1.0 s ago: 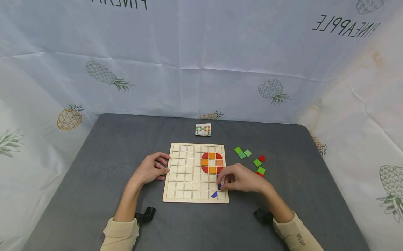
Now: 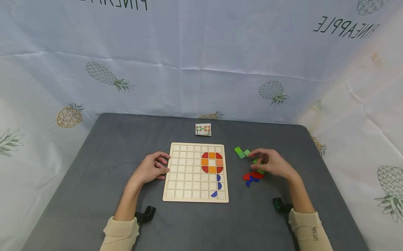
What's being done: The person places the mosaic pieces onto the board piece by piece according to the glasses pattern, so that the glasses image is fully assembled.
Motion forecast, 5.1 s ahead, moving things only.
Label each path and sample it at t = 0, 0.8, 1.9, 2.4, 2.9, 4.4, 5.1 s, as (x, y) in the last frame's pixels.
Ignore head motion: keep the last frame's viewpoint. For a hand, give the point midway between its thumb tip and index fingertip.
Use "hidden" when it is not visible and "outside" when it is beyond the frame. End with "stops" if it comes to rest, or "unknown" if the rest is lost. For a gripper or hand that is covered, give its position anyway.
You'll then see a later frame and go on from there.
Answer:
lime green square tile: (256, 162) (256, 161) (257, 160) (255, 160) (255, 160) (207, 160) (198, 161)
right hand: (251, 164) (258, 164) (258, 163) (258, 163) (259, 164) (210, 164) (200, 165)

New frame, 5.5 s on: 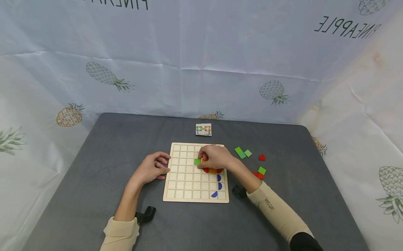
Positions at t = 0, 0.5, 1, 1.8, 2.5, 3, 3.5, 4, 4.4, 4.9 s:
medium green square tile: (242, 155) hidden hidden (242, 155) (242, 156) (242, 156) (239, 154) (224, 153) (204, 156) (192, 161)
right hand: (198, 165) (209, 160) (234, 154) (245, 158) (245, 159) (246, 159) (243, 157) (227, 156) (206, 159) (194, 164)

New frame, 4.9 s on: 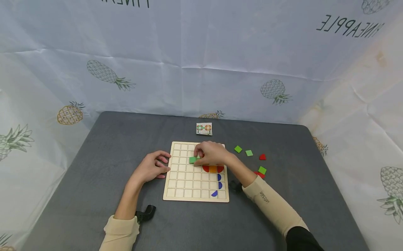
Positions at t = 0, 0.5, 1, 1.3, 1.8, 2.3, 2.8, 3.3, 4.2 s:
red quarter-circle tile: (263, 157) (263, 157) (263, 157) (263, 157) (263, 157) (263, 157) (262, 157) (262, 157) (253, 151)
right hand: (195, 163) (192, 164) (195, 160) (206, 154) (234, 151) (258, 156) (264, 160) (263, 161) (253, 155)

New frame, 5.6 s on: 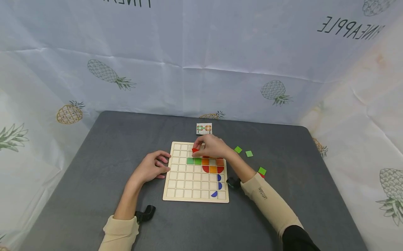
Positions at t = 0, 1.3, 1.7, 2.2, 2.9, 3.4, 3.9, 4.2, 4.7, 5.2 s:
lime green square tile: (238, 150) (238, 150) (238, 150) (238, 150) (238, 149) (237, 150) (236, 148) (232, 147) (212, 148) (194, 151)
right hand: (193, 155) (194, 155) (210, 152) (233, 151) (240, 151) (240, 151) (239, 151) (235, 149) (215, 150) (195, 153)

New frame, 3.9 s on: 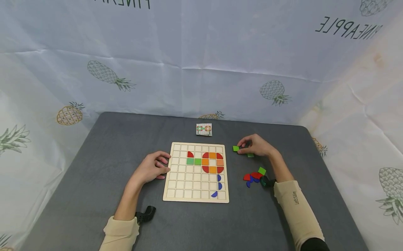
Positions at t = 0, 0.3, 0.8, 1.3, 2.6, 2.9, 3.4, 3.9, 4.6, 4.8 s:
lime green square tile: (236, 149) (232, 147) (212, 148) (194, 151) (183, 153) stops
right hand: (239, 151) (234, 149) (215, 150) (195, 154) (185, 157) (187, 156) (202, 157) (226, 160) (247, 179) (246, 179)

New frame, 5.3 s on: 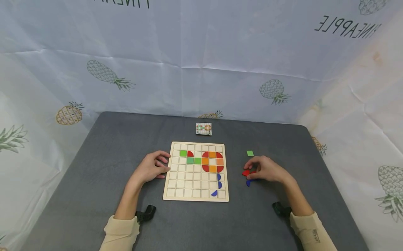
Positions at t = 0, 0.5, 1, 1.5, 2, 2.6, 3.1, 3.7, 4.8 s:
red quarter-circle tile: (246, 173) (246, 173) (245, 172) (228, 162) (205, 154) (181, 152) (176, 153) stops
right hand: (247, 176) (249, 177) (248, 176) (229, 166) (205, 157) (181, 154) (175, 156) (176, 156) (181, 157)

